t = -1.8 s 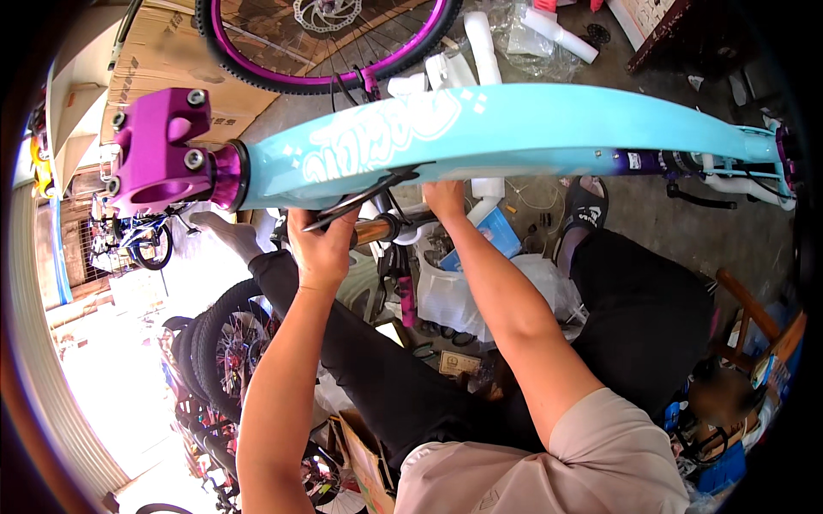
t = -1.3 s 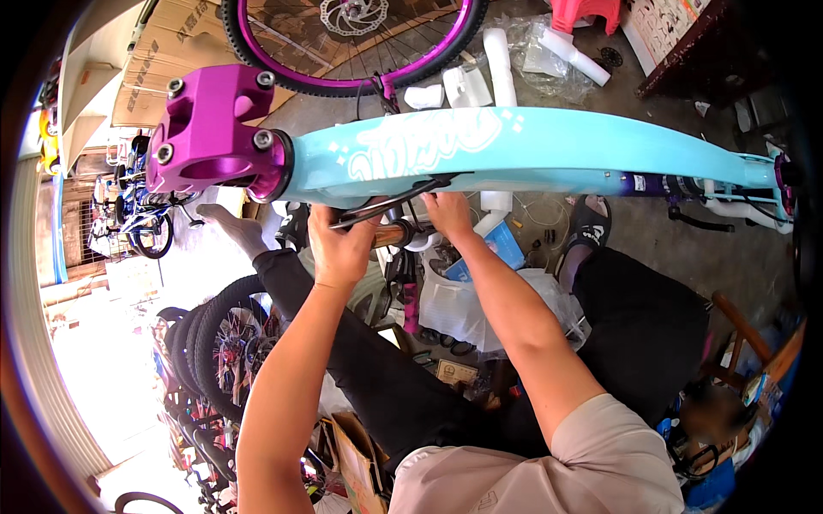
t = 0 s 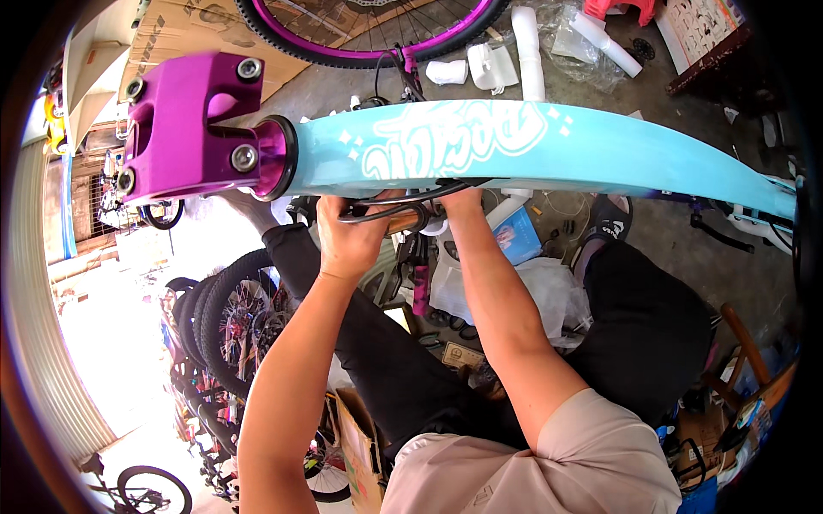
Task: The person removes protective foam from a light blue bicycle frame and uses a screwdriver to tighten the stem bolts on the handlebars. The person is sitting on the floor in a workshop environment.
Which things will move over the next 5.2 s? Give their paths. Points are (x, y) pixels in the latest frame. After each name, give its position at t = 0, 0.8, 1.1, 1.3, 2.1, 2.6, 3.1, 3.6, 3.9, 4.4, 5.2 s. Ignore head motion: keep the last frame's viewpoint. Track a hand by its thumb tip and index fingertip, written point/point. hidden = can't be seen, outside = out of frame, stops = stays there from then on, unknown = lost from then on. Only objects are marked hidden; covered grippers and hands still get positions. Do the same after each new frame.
light blue bicycle frame: (540, 144) (559, 112) (567, 125) (581, 145) (574, 119) (555, 193) (554, 193) (563, 198) (578, 178) (593, 106) (597, 109)
bubble wrap sheet: hidden hidden hidden hidden hidden (348, 144) (348, 144) (348, 144) (348, 144) (348, 144) (390, 150)
left hand: (395, 195)/(383, 182) (394, 184)/(375, 169) (397, 198)/(380, 181) (408, 205)/(395, 187) (392, 196)/(382, 181) (398, 214)/(388, 203) (393, 215)/(386, 201) (394, 220)/(390, 208) (396, 216)/(387, 200) (413, 181)/(398, 163) (437, 160)/(422, 117)
right hand: (477, 139)/(460, 124) (456, 143)/(457, 149) (473, 127)/(471, 139) (493, 121)/(489, 134) (463, 154)/(478, 147) (469, 165)/(484, 155) (455, 159)/(469, 151) (465, 170)/(475, 162) (543, 144)/(530, 137) (440, 189)/(430, 192) (586, 52)/(578, 48)

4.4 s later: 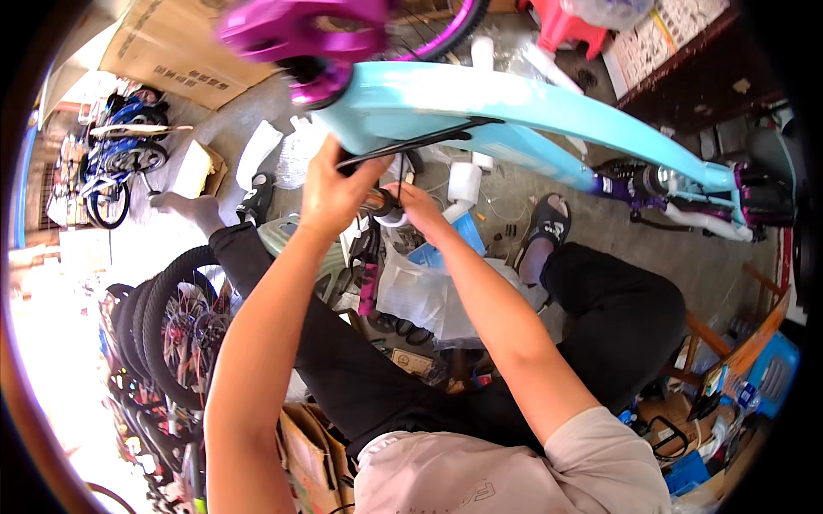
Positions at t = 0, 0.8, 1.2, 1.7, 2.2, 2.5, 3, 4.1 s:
light blue bicycle frame: (540, 113) (546, 102) (569, 109) (536, 98) (522, 85) (532, 88) (514, 85) (499, 80)
bubble wrap sheet: (300, 157) (345, 156) (396, 129) (210, 88) (276, 167) stops
short white foam sleeve: (392, 218) (392, 218) (392, 218) (392, 218) (392, 218) (407, 212) (397, 213) (256, 148)
left hand: (385, 160)/(371, 145) (397, 158)/(388, 118) (324, 136)/(325, 133) (180, 116)/(180, 124) (431, 239)/(402, 228) (421, 215)/(398, 206) (414, 216)/(392, 204) (237, 166)/(234, 168)
right hand: (395, 188)/(385, 192) (541, 59)/(534, 58) (554, 60)/(551, 46) (525, 50)/(538, 61) (501, 34)/(515, 45) (493, 39)/(508, 51) (482, 37)/(498, 49) (499, 37)/(511, 45)

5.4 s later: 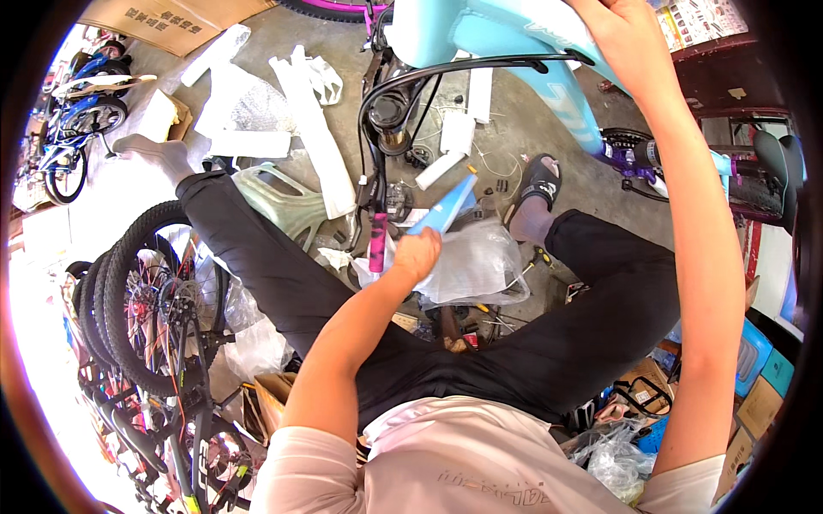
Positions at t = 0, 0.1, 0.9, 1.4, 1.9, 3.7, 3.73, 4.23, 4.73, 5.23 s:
light blue bicycle frame: (553, 32) (560, 33) (561, 37) (561, 39) (572, 49) (574, 52) (572, 53) (552, 21) (569, 41) (592, 63)
long white foam sleeve: (315, 135) (315, 135) (315, 135) (315, 135) (311, 129) (248, 51) stops
blue plastic packet: (445, 208) (455, 230) (255, 211) hidden hidden (298, 25) stops
translucent white plastic bag: (469, 263) (477, 266) (281, 246) (262, 37) (198, 51) stops
left hand: (427, 247)/(429, 233) (427, 262)/(425, 254) (194, 229)/(214, 198) (214, 49)/(200, 56) (354, 179)/(325, 178) (382, 194)/(356, 193) (385, 197)/(359, 197) (321, 198)/(322, 199) (391, 151)/(352, 114) (418, 81)/(386, 64)
right hand: outside/(568, 1) outside outside outside/(571, 10) outside/(581, 16) (553, 13)/outside (551, 20)/outside (552, 58)/outside (568, 77)/(584, 24) (652, 112)/(653, 95)

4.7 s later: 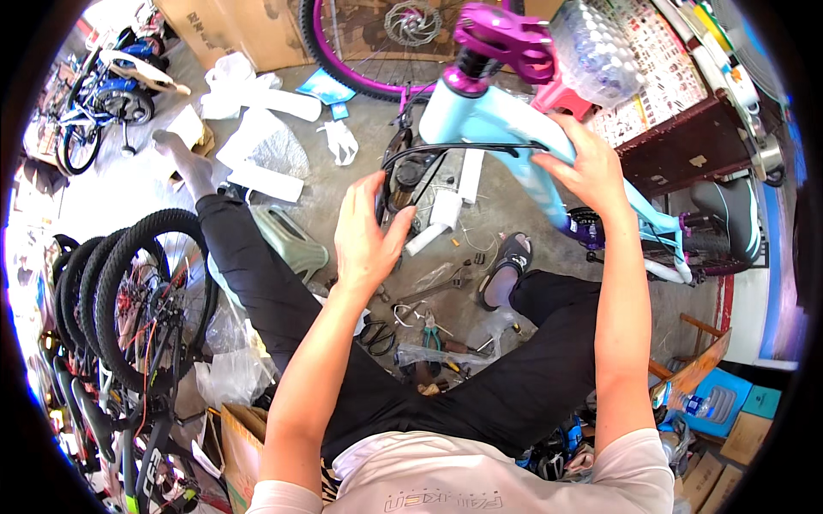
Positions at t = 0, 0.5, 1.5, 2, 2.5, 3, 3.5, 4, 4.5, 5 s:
light blue bicycle frame: (540, 135) (552, 149) (520, 108) (514, 143) (516, 117) (500, 102) (506, 103) (503, 99) (565, 130) (521, 104)
black and yellow T-handle hex driver: hidden hidden hidden hidden (514, 325) (514, 325) (514, 325) (503, 326) (618, 209) (338, 113)
clear plastic sleeve: (450, 359) (450, 359) (450, 359) (450, 359) (450, 359) (514, 327) (597, 289) (625, 285) stops
left hand: (402, 207)/(378, 173) (429, 158)/(407, 140) (396, 92)/(380, 82) (387, 86)/(368, 83) (355, 72)/(341, 86) (351, 70)/(343, 81) (358, 70)/(348, 80) (359, 74)/(352, 80) (427, 186)/(420, 162) (369, 116)/(357, 116)
right hand: (536, 161)/(553, 121) (608, 188)/(610, 174) (551, 109)/(563, 88) (620, 265)/(618, 262) (464, 418)/(465, 418) (486, 344)/(494, 346) (578, 283)/(573, 284) (486, 332)/(490, 340) (591, 236)/(594, 232) (513, 70)/(533, 52)

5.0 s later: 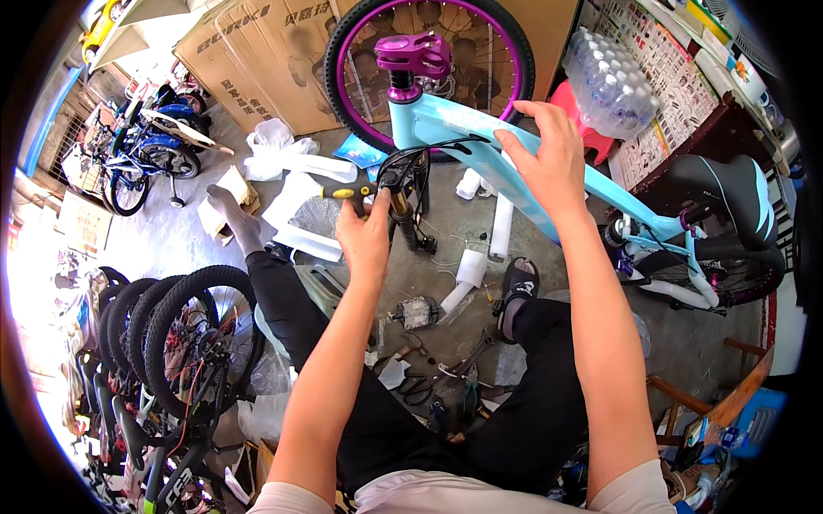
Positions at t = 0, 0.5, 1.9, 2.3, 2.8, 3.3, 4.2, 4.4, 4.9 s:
light blue bicycle frame: (527, 161) (541, 167) (594, 234) (603, 233) (603, 240) (600, 236) (607, 240) (608, 241) (617, 246)
black and yellow T-handle hex driver: (354, 195) (369, 176) (424, 249) (433, 248) (383, 257) (420, 234) (458, 229) (468, 232) (516, 267)
left hand: (384, 193)/(375, 192) (400, 189)/(387, 185) (453, 267)/(436, 247) (457, 274)/(443, 248) (402, 267)/(397, 254) (430, 250)/(402, 200) (456, 236)/(432, 193) (428, 201)/(493, 216) (414, 240)/(523, 231)
right hand: (505, 136)/(522, 113) (503, 155)/(515, 138) (473, 81)/(482, 110) (482, 81)/(484, 118) (500, 136)/(484, 116) (473, 179)/(485, 130) (473, 176)/(483, 132) (474, 176)/(484, 132) (567, 196)/(518, 108)

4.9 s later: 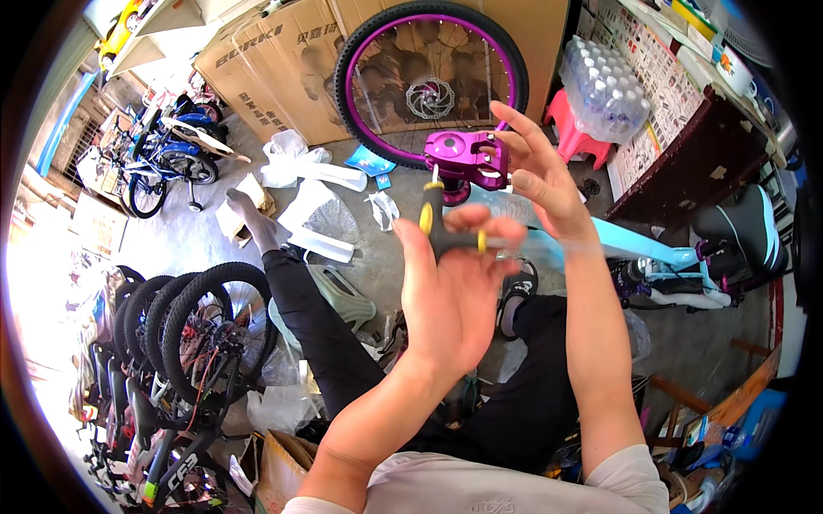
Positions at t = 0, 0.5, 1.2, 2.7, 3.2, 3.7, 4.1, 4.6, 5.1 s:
light blue bicycle frame: (572, 231) (571, 218) (506, 232) (507, 228) (504, 228) (499, 226) (495, 226) (499, 229) (491, 223)
black and yellow T-handle hex driver: (444, 231) (284, 91) (404, 69) (452, 68) (419, 45) (457, 70) (443, 78) (422, 68) (408, 58)
left hand: (391, 224)/(477, 216) (300, 76)/(310, 73) (401, 56)/(437, 69) (456, 51)/(431, 65) (396, 43)/(419, 29) (452, 63)/(466, 65) (432, 60)/(442, 64) (392, 72)/(417, 59) (424, 89)/(439, 83)
right hand: (515, 188)/(485, 118) (490, 183)/(483, 141) (507, 212)/(497, 162) (507, 216)/(496, 161) (508, 210)/(495, 162) (505, 210)/(491, 158) (497, 187)/(492, 162) (507, 220)/(495, 162) (506, 213)/(490, 160)

